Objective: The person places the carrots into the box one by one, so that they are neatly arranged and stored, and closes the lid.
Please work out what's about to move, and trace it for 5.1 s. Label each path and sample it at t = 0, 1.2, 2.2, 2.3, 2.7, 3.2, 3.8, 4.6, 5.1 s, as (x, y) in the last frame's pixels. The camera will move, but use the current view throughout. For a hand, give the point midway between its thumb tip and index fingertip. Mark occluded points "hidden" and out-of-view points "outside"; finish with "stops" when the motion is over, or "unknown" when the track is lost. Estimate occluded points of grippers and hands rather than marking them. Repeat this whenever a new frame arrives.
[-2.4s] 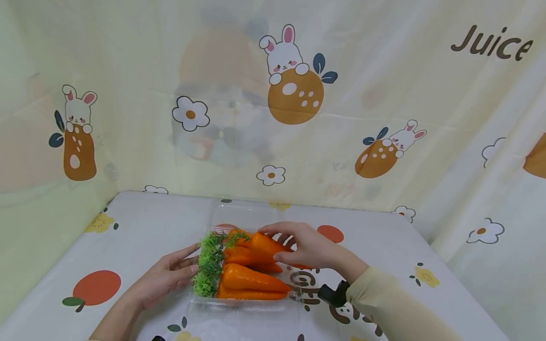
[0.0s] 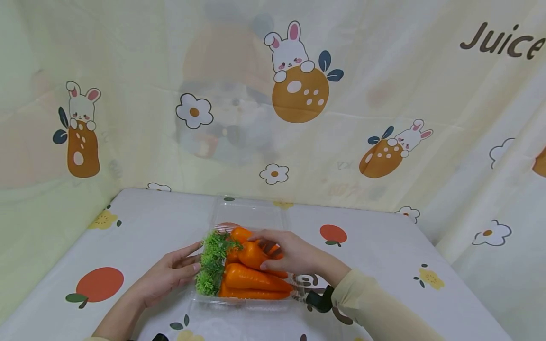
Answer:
right hand: (263, 252) (277, 246) (301, 225) (302, 224) (304, 223) (302, 223) (296, 225) (298, 221) (300, 221)

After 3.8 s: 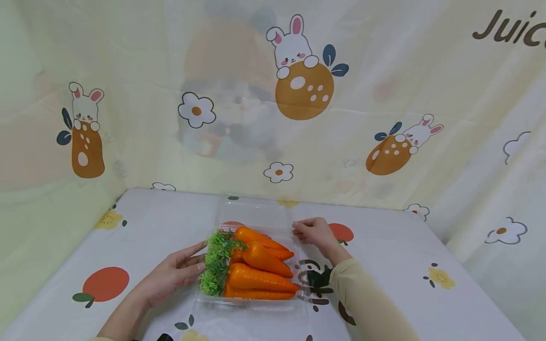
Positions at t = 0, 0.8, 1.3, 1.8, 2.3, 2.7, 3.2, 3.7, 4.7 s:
left hand: (218, 251) (218, 251) (218, 251) (218, 251) (218, 251) (218, 251) (217, 251) (215, 248) (212, 271)
right hand: (301, 224) (303, 220) (305, 220) (306, 223) (307, 231) (309, 237) stops

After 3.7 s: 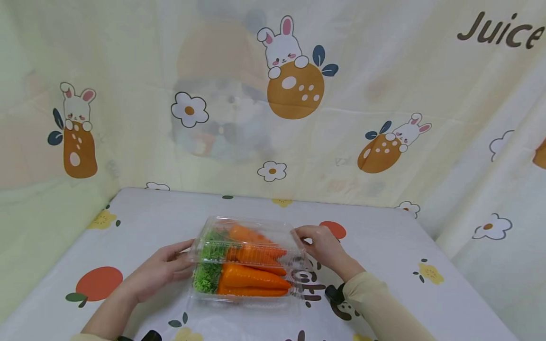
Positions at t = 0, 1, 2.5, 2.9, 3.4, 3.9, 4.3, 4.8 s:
left hand: (209, 246) (205, 268) (205, 281) (205, 283) (202, 286) (201, 287) (205, 290) (205, 290)
right hand: (301, 237) (300, 238) (319, 274) (316, 283) (310, 293) (311, 296) stops

